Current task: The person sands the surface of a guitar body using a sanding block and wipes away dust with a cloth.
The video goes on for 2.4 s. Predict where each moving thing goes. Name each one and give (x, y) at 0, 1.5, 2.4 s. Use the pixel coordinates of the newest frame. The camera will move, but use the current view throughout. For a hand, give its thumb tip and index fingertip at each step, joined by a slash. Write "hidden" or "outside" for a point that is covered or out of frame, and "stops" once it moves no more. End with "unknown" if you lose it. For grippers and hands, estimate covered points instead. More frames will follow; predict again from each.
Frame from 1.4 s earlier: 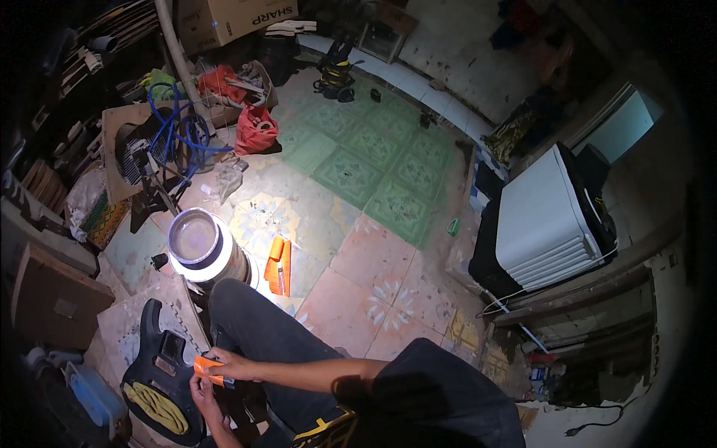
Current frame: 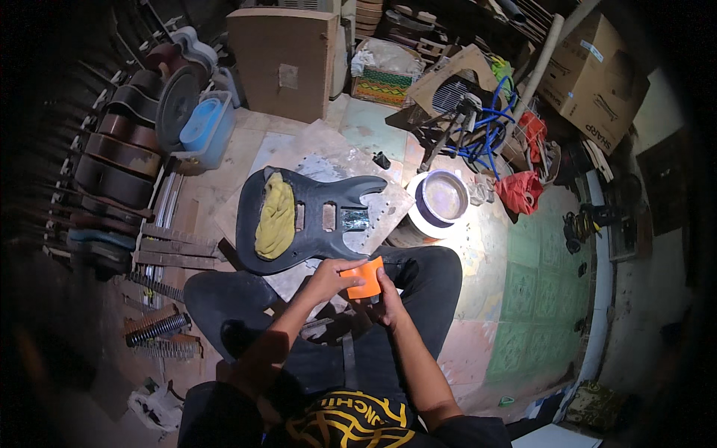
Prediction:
sanding block wrapped in orange sandpaper: (363, 279) (379, 278) (388, 224)
left hand: (364, 284)/(366, 261) (366, 273)/(362, 264) (314, 215)/(306, 174)
right hand: (378, 268)/(362, 269) (398, 266)/(379, 255) (391, 215)/(382, 213)

